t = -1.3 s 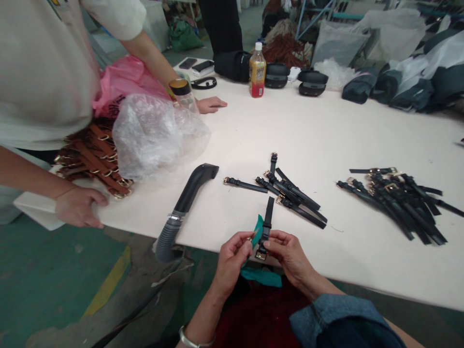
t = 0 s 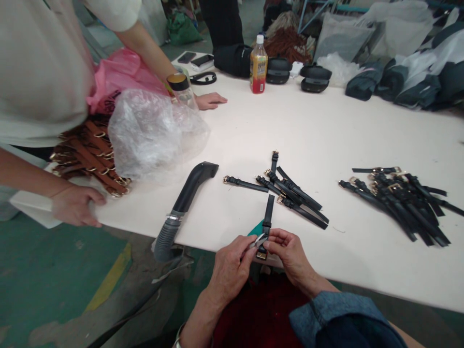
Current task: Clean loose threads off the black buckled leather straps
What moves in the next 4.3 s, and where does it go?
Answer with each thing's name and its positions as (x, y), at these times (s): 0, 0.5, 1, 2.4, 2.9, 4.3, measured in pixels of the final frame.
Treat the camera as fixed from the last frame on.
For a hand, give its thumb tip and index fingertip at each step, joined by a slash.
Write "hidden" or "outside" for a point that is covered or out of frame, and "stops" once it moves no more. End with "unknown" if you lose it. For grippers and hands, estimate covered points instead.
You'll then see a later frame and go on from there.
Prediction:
pink thread snips with teal ribbon: (254, 243) (250, 236) (246, 239) (251, 239) (252, 249) (240, 251)
black leather strap with gold buckle: (267, 223) (264, 221) (265, 222) (268, 236) stops
left hand: (254, 250)/(260, 240) (250, 240)/(252, 237) (261, 243)/(254, 241) (248, 250)/(251, 239) (249, 255)/(253, 246) (245, 251)/(247, 242)
right hand: (263, 246)/(262, 236) (264, 239)/(263, 232) (263, 239)/(269, 238) (265, 233)/(265, 239) (268, 234)/(266, 238) (259, 239)/(257, 242)

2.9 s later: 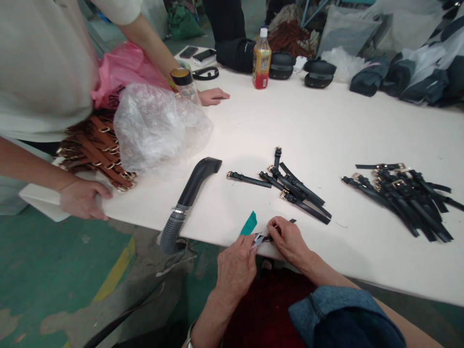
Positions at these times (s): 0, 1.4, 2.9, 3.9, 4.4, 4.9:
pink thread snips with teal ribbon: (256, 242) (244, 243) (257, 243) (250, 250) (247, 249) (255, 246)
black leather strap with gold buckle: (274, 230) (272, 232) (270, 230) (269, 241) (271, 243) (274, 252)
left hand: (253, 247)/(257, 239) (248, 244)/(250, 235) (256, 247)/(259, 241) (265, 257)/(258, 250) (261, 254)/(258, 248) (267, 254)/(262, 255)
right hand: (272, 227)/(269, 232) (262, 233)/(260, 236) (264, 230)/(265, 235) (270, 222)/(271, 228) (280, 249)/(271, 245) (274, 257)/(264, 250)

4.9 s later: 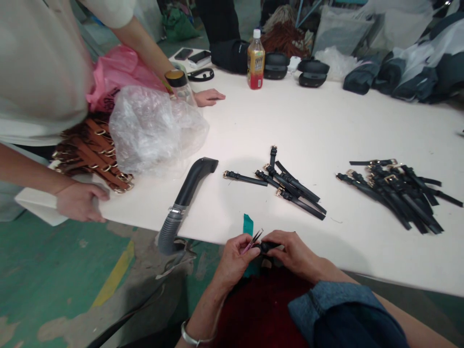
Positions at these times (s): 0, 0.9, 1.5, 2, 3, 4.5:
pink thread snips with teal ribbon: (252, 243) (212, 251) (225, 242) (242, 221) (240, 227) (120, 158)
black leather strap with gold buckle: (270, 247) (411, 181) hidden hidden hidden hidden
black leather strap with gold buckle: (300, 205) (300, 205) (288, 209) (278, 229) (280, 220) (279, 220)
left hand: (262, 250)/(259, 251) (226, 245)/(223, 244) (243, 238)/(242, 240) (260, 223)/(256, 224) (247, 227)/(249, 217) (136, 169)/(126, 155)
right hand: (271, 253)/(260, 246) (352, 182)/(362, 170) (280, 211)/(277, 205) (268, 235)/(265, 228) (271, 222)/(267, 215) (267, 220)/(264, 216)

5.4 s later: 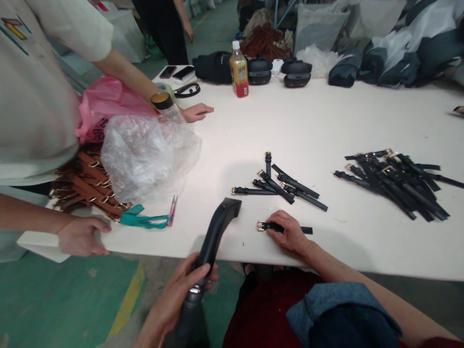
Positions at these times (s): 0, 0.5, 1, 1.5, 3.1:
black nozzle with gray ribbed hose: (210, 244) (250, 273) (255, 271) (255, 271) hidden
left hand: (213, 263)/(212, 258) (243, 311)/(235, 282) (249, 309)/(237, 275) (248, 302)/(237, 272) unknown

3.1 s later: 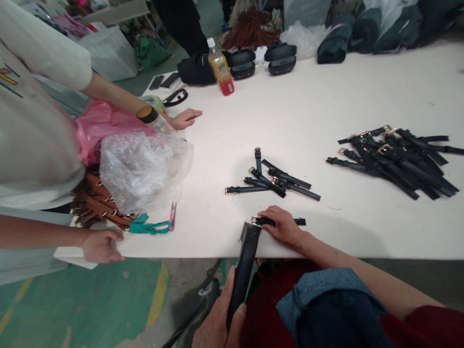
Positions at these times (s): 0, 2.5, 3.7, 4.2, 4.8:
right hand: (263, 225)/(258, 217) (268, 228)/(258, 207) (267, 229)/(257, 212) stops

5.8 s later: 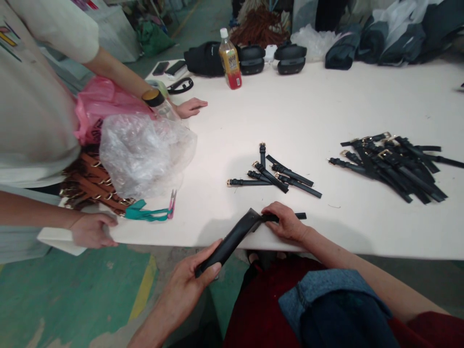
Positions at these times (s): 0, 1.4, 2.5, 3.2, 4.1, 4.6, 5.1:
black leather strap with gold buckle: (280, 217) (263, 221) (271, 226) stops
black nozzle with gray ribbed hose: (226, 247) (232, 259) (237, 240) (235, 253) (234, 251) (229, 255) (239, 240)
left hand: (222, 261)/(222, 239) (228, 283)/(224, 256) (235, 257)/(229, 235) (229, 275)/(225, 249) (229, 273)/(224, 247) (221, 278)/(219, 251) (236, 258)/(231, 236)
right hand: (269, 222)/(263, 215) (258, 214)/(261, 217) (266, 229)/(268, 226) stops

